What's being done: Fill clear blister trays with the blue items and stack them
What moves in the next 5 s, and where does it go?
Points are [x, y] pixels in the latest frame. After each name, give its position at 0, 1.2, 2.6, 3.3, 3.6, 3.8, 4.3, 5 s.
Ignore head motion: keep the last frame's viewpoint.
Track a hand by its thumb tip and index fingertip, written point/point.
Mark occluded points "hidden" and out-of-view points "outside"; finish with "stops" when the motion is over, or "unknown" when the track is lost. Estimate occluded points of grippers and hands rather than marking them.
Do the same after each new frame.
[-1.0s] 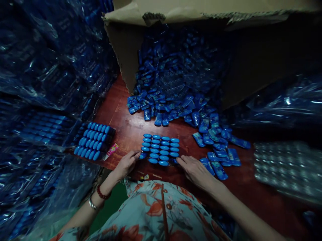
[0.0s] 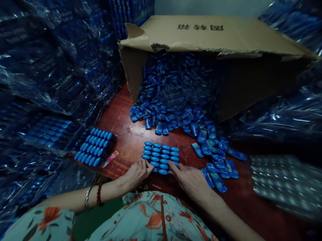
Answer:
blister tray of blue items: [160, 157] [160, 157] [160, 157] [160, 157] [160, 157] [160, 157] [154, 157] [82, 148]
small blue packet: hidden [142, 135] [143, 174] [144, 172] [145, 167] [145, 167] hidden hidden
small blue packet: hidden [182, 175] [172, 174] [172, 174] [173, 173] [174, 174] hidden hidden
left hand: [141, 167]/[146, 165] [137, 138]/[144, 132] [143, 182]/[146, 182] [143, 178]/[147, 177] [144, 175]/[150, 170] [148, 170]/[145, 154] [137, 157]/[137, 148] [65, 162]/[70, 155]
right hand: [173, 170]/[169, 162] [189, 178]/[187, 173] [178, 180]/[169, 175] [181, 179]/[169, 171] [176, 180]/[173, 168] [179, 170]/[185, 154] [171, 156]/[170, 145] [103, 123]/[98, 124]

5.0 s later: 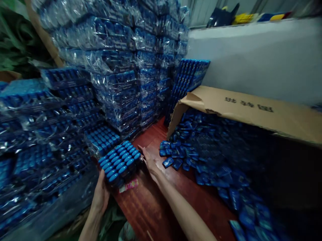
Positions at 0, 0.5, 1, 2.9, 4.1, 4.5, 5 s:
blister tray of blue items: [120, 161] [138, 146] [148, 137] hidden [157, 135] stops
blister tray of blue items: [123, 174] [140, 157] [149, 147] hidden [157, 145] stops
clear blister tray: [212, 147] [212, 147] [212, 147] [212, 147] [196, 150] [190, 170] outside
clear blister tray: hidden hidden hidden hidden [193, 145] [179, 164] [179, 164]
right hand: [144, 147]/[136, 144] [154, 145]/[151, 141] [167, 160]/[168, 152] [227, 193]/[227, 186] [208, 172]/[211, 163] [203, 170]/[202, 160] [202, 231]/[196, 216]

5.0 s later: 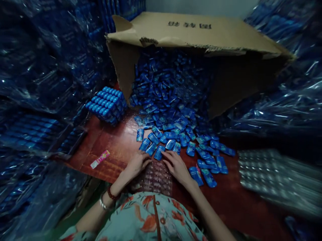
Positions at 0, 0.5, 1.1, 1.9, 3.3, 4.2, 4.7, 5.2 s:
small blue packet: [151, 149] [148, 144] [151, 147] [147, 161] [151, 157] stops
small blue packet: [159, 153] [156, 145] [164, 159] [163, 163] [160, 158] stops
small blue packet: hidden hidden [143, 138] [143, 138] [141, 138] [136, 166] [150, 166] [152, 169]
small blue packet: hidden hidden [152, 134] [152, 134] [147, 133] [177, 171] [160, 167] [161, 167]
left hand: [152, 160]/[151, 162] [148, 143]/[147, 140] [148, 151]/[152, 144] [143, 163]/[147, 160] [143, 138]/[140, 132] [139, 168]/[137, 163] [144, 166]/[150, 162] [146, 168]/[152, 165]
right hand: [165, 159]/[161, 152] [165, 146]/[156, 141] [168, 158]/[165, 153] [166, 169]/[164, 160] [148, 138]/[144, 134] [181, 170]/[179, 167] [164, 170]/[159, 166] [165, 170]/[159, 166]

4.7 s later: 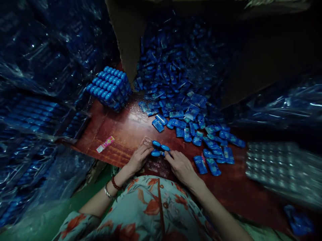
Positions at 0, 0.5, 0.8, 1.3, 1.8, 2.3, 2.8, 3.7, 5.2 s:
clear blister tray: [158, 159] [172, 159] stops
small blue packet: [155, 153] [157, 156] [156, 151] [171, 150] stops
small blue packet: [166, 155] [166, 155] [164, 151] [181, 153] stops
small blue packet: [158, 125] [158, 125] [158, 125] [158, 126] [150, 130] [155, 156] [157, 151] [170, 154] [170, 154]
small blue packet: [162, 120] [162, 120] [162, 120] [161, 120] [170, 123] [170, 158] [167, 153] [179, 158] [179, 158]
left hand: [149, 153]/[155, 150] [151, 155]/[157, 153] [151, 150]/[156, 149] [156, 129]/[156, 124] [149, 131]/[150, 129] [151, 159]/[156, 155] [153, 156]/[162, 151] [170, 125]/[173, 119] [151, 131]/[152, 125]
right hand: [170, 158]/[164, 153] [170, 158]/[164, 154] [164, 154]/[161, 151] [166, 126]/[161, 119] [173, 129]/[171, 121] [175, 161]/[170, 156] [167, 157]/[162, 149] [175, 135]/[173, 126] [155, 131]/[151, 123]

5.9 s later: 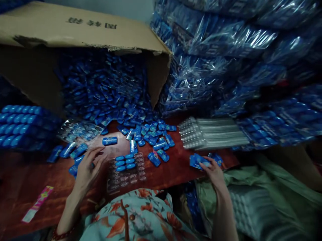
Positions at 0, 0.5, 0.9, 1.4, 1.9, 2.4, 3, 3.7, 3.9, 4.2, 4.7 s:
small blue packet: [200, 162] [207, 161] stops
small blue packet: [82, 161] [78, 168] [78, 166] [66, 172] [108, 177] [106, 174] [84, 178] stops
small blue packet: [110, 141] [110, 141] [105, 142] [127, 138] [126, 174] [113, 172] [96, 174] stops
small blue packet: hidden hidden [85, 173] [85, 173] [85, 173] [85, 173] [90, 169] [106, 182] [110, 182] [111, 179] [104, 176]
small blue packet: hidden hidden hidden hidden [125, 147] [125, 147] [126, 147] [121, 178] [118, 178] [118, 177] [115, 173]
left hand: [106, 156]/[106, 149] [83, 166]/[85, 161] [84, 170]/[72, 165] [77, 171]/[74, 171] [113, 181]/[118, 172] [119, 179]/[124, 175] [92, 169]/[90, 166] [107, 188]/[114, 179] [112, 188]/[118, 180] [114, 186]/[119, 179] [107, 180]/[113, 171]
right hand: [198, 161]/[201, 157] [193, 151]/[193, 150] [111, 144]/[106, 140] [132, 140]/[131, 132] [141, 175]/[134, 171] [127, 173]/[122, 170] [132, 144]/[125, 145] [134, 177]/[125, 175] [129, 179]/[123, 176] [124, 179]/[121, 177] [120, 176]/[117, 170]

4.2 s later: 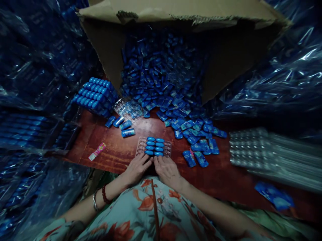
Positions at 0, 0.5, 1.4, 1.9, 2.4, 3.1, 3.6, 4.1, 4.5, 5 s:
small blue packet: [157, 159] [156, 155] [157, 152] stops
small blue packet: [128, 133] [128, 133] [127, 146] [138, 159] [147, 159] [149, 157] stops
small blue packet: [189, 159] [189, 159] [159, 162] [158, 160] [157, 160] [159, 156] stops
small blue packet: [126, 125] [126, 125] [126, 125] [126, 125] [126, 125] [125, 125] [125, 142] [131, 145] [133, 143] [135, 133]
small blue packet: hidden hidden [178, 134] [178, 134] [178, 134] [176, 134] [187, 155] [176, 142] [178, 139] [167, 132]
left hand: [149, 164]/[153, 161] [145, 157]/[151, 152] [125, 149]/[121, 146] [129, 165]/[137, 158] [144, 162]/[149, 161] [131, 135]/[130, 129] [127, 142]/[125, 137] [130, 145]/[129, 144] [135, 145]/[136, 141] [135, 135]/[135, 133]
right hand: [158, 163]/[155, 159] [156, 159]/[153, 152] [164, 164]/[160, 160] [162, 163]/[155, 159] [159, 162]/[154, 157] [174, 137]/[176, 131] [186, 159]/[188, 152] [176, 142]/[178, 140] [179, 140]/[179, 135] [172, 136]/[164, 132]

